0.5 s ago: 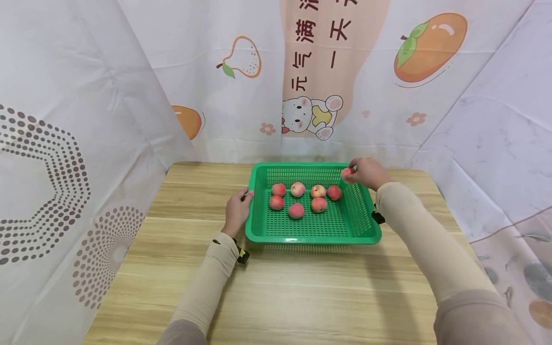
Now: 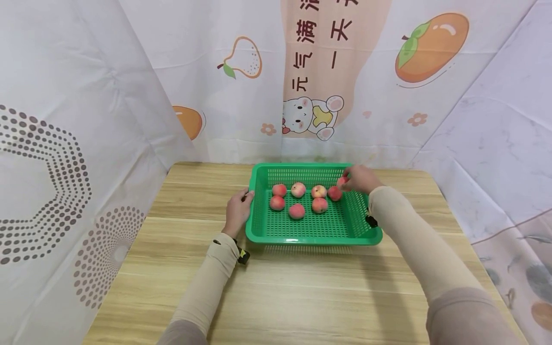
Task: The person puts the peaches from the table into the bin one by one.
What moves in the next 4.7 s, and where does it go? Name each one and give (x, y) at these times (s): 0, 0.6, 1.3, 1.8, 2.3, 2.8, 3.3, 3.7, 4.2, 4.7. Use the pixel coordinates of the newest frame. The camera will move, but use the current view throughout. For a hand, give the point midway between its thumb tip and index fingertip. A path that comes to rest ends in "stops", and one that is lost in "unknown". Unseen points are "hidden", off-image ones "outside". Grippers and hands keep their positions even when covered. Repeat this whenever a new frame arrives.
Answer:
pinkish-red peach: (344, 184) (339, 193) (337, 200) (336, 206) stops
right hand: (348, 184) (345, 194) (341, 199) (341, 207) (342, 206) (340, 209) (341, 199) (341, 190) (347, 183) (355, 169)

